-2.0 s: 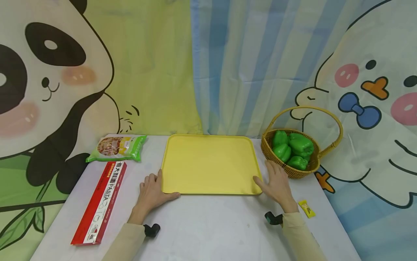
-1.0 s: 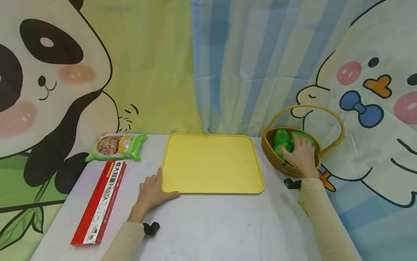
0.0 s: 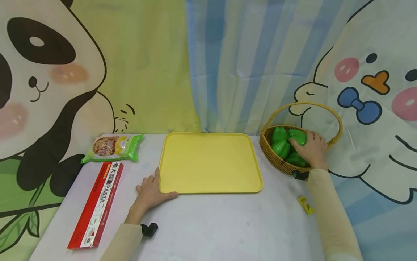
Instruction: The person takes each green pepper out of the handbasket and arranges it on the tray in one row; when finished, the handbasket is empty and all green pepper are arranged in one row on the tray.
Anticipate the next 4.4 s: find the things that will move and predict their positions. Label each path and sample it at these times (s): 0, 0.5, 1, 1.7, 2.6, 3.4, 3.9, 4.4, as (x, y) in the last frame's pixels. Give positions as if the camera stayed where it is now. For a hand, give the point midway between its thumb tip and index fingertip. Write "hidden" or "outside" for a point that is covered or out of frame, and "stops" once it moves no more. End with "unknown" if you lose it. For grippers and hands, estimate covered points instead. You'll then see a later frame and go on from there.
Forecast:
green bell pepper: (298, 138) (297, 138) (299, 137) (298, 136) (275, 137) (256, 141) (239, 149) (227, 156)
right hand: (299, 135) (297, 136) (300, 136) (297, 135) (273, 135) (248, 139) (232, 150) (219, 157)

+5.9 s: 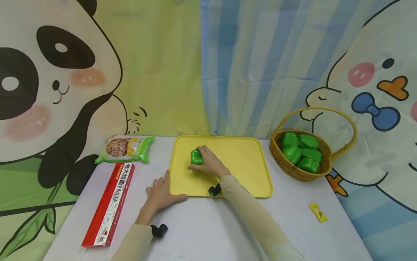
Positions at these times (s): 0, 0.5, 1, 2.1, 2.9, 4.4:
green bell pepper: (197, 157) (183, 157) (176, 157) (173, 158) stops
right hand: (190, 159) (176, 159) (169, 160) (168, 159) (207, 157) (297, 155)

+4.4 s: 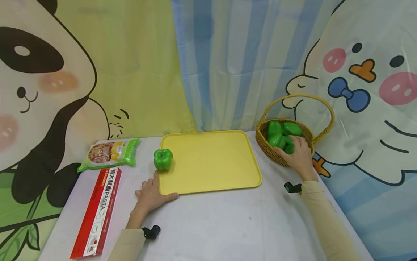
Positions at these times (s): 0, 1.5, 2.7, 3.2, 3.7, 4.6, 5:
green bell pepper: (291, 149) (291, 149) (293, 146) (292, 142) (289, 140) (281, 137) (275, 136)
right hand: (282, 143) (289, 145) (296, 141) (295, 138) (293, 136) (286, 132) (279, 132)

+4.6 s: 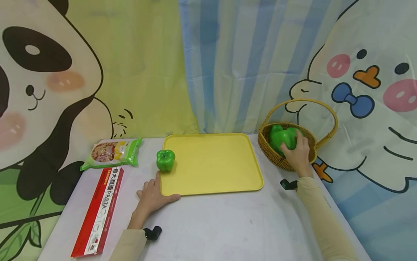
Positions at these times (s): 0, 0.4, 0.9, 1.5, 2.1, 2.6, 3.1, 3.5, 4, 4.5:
green bell pepper: (284, 141) (278, 140) (274, 140) (265, 138) (251, 140) (237, 147) (221, 154) (214, 155) (208, 156) (199, 158)
right hand: (289, 136) (282, 136) (274, 138) (265, 139) (250, 139) (232, 147) (216, 155) (210, 155) (204, 157) (194, 158)

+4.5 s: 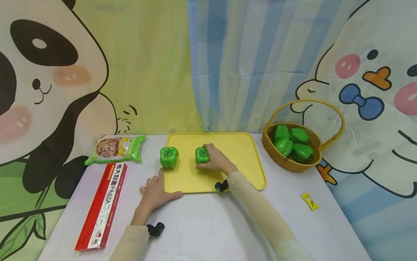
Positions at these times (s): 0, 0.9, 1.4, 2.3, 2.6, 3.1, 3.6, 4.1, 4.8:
green bell pepper: (202, 156) (186, 156) stops
right hand: (197, 157) (183, 157) (182, 156) (219, 155) (241, 150) (267, 142) (286, 142) (299, 145) (304, 149)

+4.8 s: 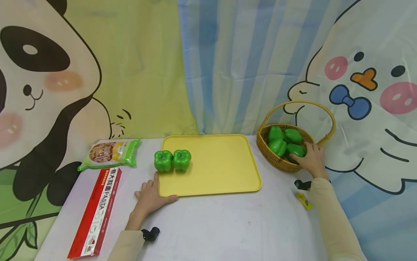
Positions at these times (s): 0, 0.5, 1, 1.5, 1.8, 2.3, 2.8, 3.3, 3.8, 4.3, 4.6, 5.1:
green bell pepper: (296, 151) (296, 151) (296, 151) (295, 151) (295, 151) (298, 149) (299, 145) (298, 146) (292, 145) (284, 144) (278, 143) (269, 144)
right hand: (297, 149) (296, 148) (296, 148) (295, 149) (296, 149) (299, 147) (300, 144) (297, 143) (291, 142) (282, 142) (276, 141) (262, 142)

